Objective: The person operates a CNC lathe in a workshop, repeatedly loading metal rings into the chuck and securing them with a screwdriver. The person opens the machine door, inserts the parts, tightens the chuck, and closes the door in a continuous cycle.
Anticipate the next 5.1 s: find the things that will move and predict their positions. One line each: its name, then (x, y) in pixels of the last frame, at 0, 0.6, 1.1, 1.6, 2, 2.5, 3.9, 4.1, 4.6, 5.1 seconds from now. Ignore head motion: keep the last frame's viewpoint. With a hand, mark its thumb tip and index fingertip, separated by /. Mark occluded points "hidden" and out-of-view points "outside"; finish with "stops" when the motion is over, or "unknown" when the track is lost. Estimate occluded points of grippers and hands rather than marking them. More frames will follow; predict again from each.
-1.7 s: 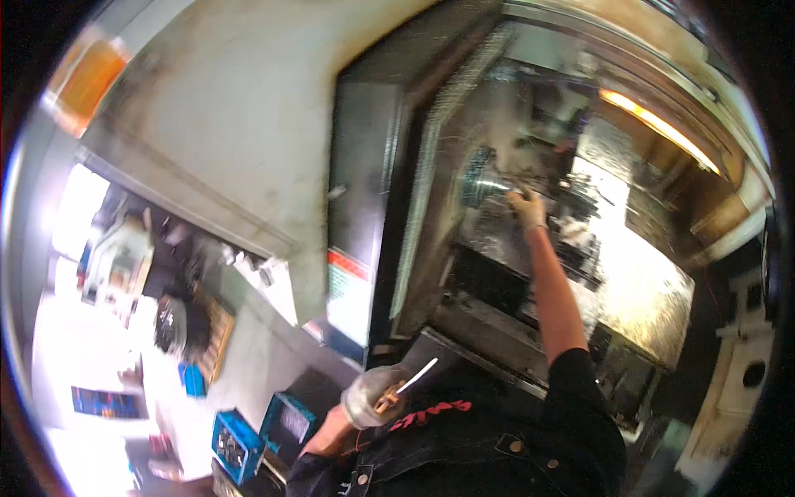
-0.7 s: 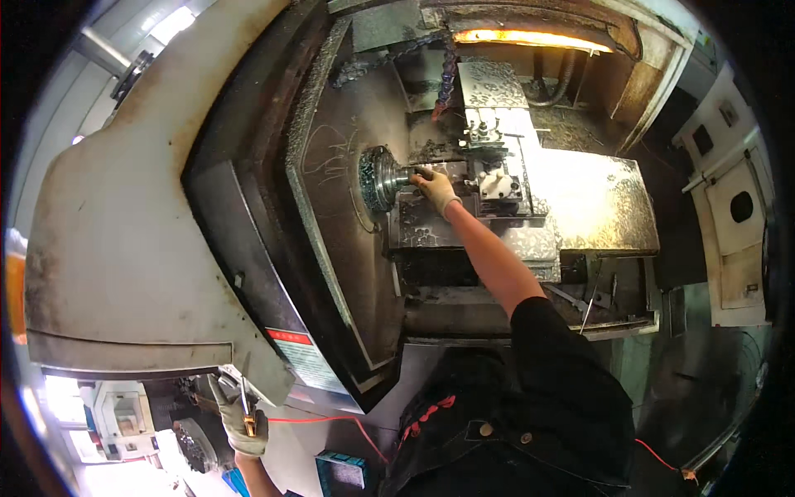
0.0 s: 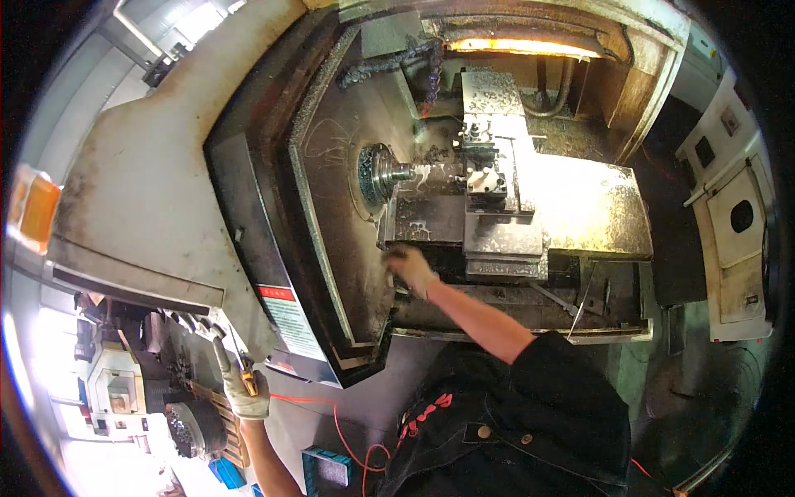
orange-handled screwdriver-like tool: (245, 370) (243, 343) (386, 454) (416, 454) (437, 478) outside (456, 492) (459, 492) (463, 492) outside
gray sliding lathe door with black handle: (258, 226) (292, 242) (328, 265) (428, 294) (441, 284) (441, 284) hidden hidden hidden hidden
metal ring: (395, 257) (363, 376) (426, 401) (547, 413) (554, 407) (391, 441) outside outside hidden hidden
left hand: (248, 373)/(218, 351) (256, 363)/(236, 340) (399, 457)/(390, 454) (428, 461)/(420, 458) (447, 485)/(442, 484) outside (446, 487)/(453, 486) (450, 485)/(456, 484) (453, 480)/(456, 482) (435, 492)/(443, 494)
right hand: (385, 265)/(383, 257) (350, 380)/(347, 350) (415, 401)/(407, 376) (541, 408)/(536, 392) (550, 395)/(544, 397) (398, 444)/(387, 439) outside outside outside (253, 492)/(249, 490)

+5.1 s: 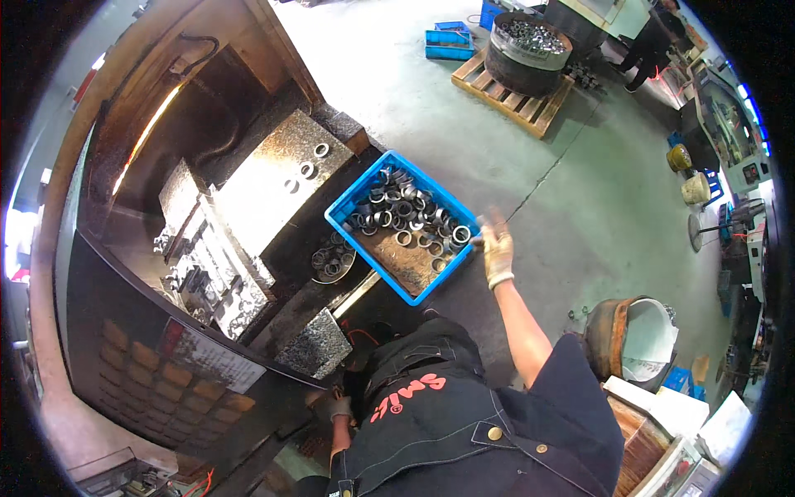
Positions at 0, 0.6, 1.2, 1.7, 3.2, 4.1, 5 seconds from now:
orange-handled screwdriver-like tool: (337, 390) (346, 396) (354, 390) (359, 424) (245, 382) (196, 311) (193, 351)
dark sliding lathe door with amber grid window: (159, 367) (159, 367) (159, 367) (158, 372) (115, 398) stops
metal ring: hidden (431, 212) (415, 235) (301, 339) (244, 342) (239, 318) hidden
left hand: (348, 396)/(340, 394) (357, 397)/(349, 397) (368, 395)/(361, 398) (365, 423)/(361, 421) (254, 384)/(252, 384) (202, 317)/(204, 324) (198, 352)/(202, 356)
right hand: (481, 226)/(485, 213) (429, 217)/(435, 217) (425, 239)/(410, 246) (310, 344)/(302, 339) (245, 347)/(249, 349) (237, 323)/(241, 321) (167, 296)/(168, 285)

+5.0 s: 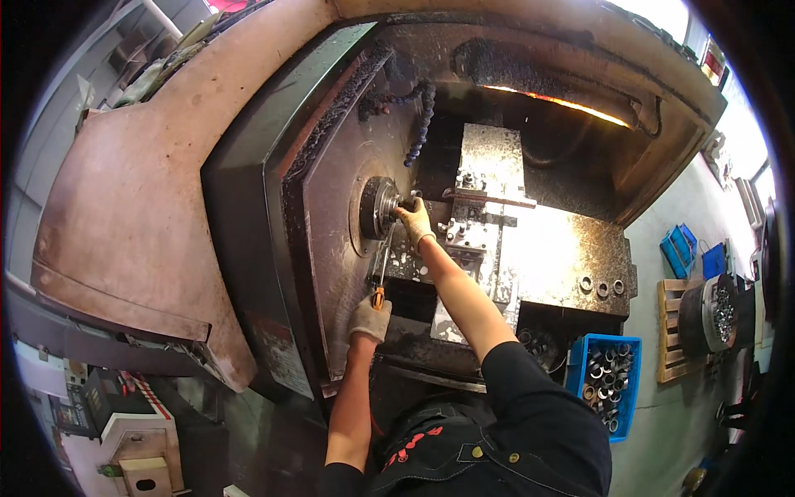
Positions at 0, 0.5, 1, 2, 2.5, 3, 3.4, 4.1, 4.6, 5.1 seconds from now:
orange-handled screwdriver-like tool: (379, 290) (379, 298) (382, 303) (378, 256) (384, 265) (382, 270) (386, 298) (380, 386) (209, 419) (217, 382)
metal ring: hidden hidden hidden (414, 229) (410, 216) (403, 212) (401, 212) (399, 208) stops
left hand: (388, 301)/(379, 302) (388, 310)/(380, 307) (390, 315)/(382, 313) (381, 271)/(371, 269) (386, 281)/(374, 284) (384, 285)/(377, 288) (395, 309)/(386, 307) (391, 402)/(390, 392) (223, 423)/(211, 410) (223, 392)/(202, 367)
right hand: (396, 207)/(405, 199) (403, 206)/(410, 200) (402, 206)/(398, 207) (406, 220)/(402, 219) (407, 212)/(404, 211) (402, 210)/(401, 209) (398, 212)/(399, 211) (396, 210)/(402, 200) (404, 203)/(405, 199) (402, 206)/(404, 203)

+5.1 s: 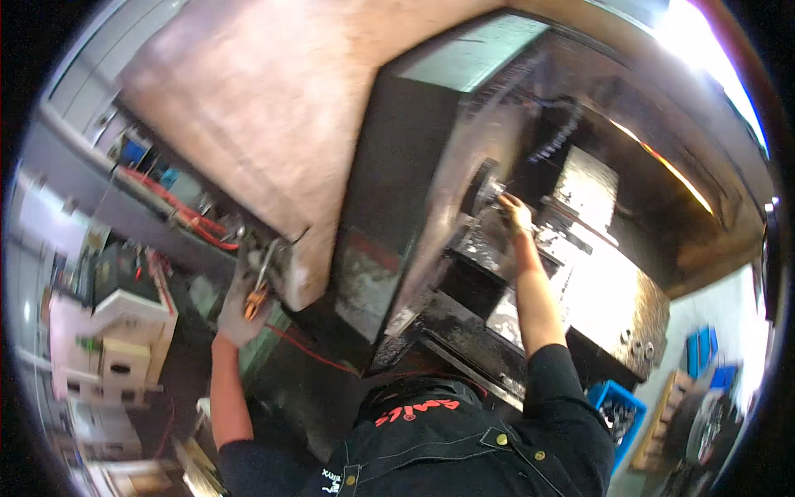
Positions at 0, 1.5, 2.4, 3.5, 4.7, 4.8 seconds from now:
orange-handled screwdriver-like tool: (258, 293) (283, 284) (414, 457) outside (302, 466) (303, 467)
dark sliding lathe door with amber grid window: (397, 193) (391, 202) (488, 346) (522, 416) hidden hidden
metal ring: (499, 193) (491, 233) hidden hidden hidden hidden
metal ring: hidden hidden (474, 459) outside (287, 471) (288, 471)
left hand: (260, 306)/(248, 272) (284, 293)/(282, 269) (408, 461)/(425, 461) outside (306, 464)/(311, 466) (305, 464)/(310, 466)
right hand: (501, 195)/(502, 193) (369, 358)/(374, 341) (491, 454)/(500, 439) outside (287, 477)/(291, 474) (287, 475)/(289, 472)

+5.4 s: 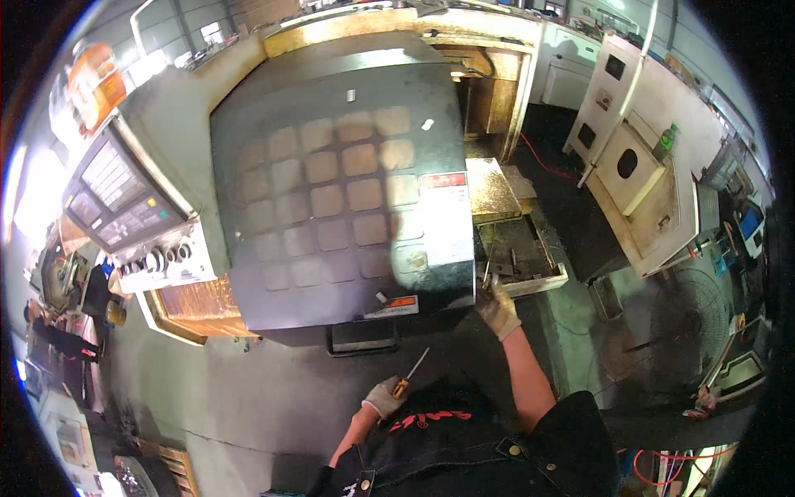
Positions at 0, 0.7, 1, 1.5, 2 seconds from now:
orange-handled screwdriver-like tool: (405, 380) (322, 449) (321, 425) (328, 425) (332, 415)
gray sliding lathe door with black handle: (348, 199) (343, 212) (329, 208) (288, 210) (282, 205)
metal ring: (486, 285) (495, 270) (473, 274) (397, 278) (380, 281)
left hand: (403, 397)/(402, 383) (331, 457)/(326, 454) (327, 431)/(326, 425) (334, 431)/(332, 426) (338, 422)/(337, 415)
right hand: (498, 282)/(489, 286) (497, 274)/(490, 265) (471, 276)/(465, 269) (394, 282)/(386, 291) (380, 286)/(372, 287)

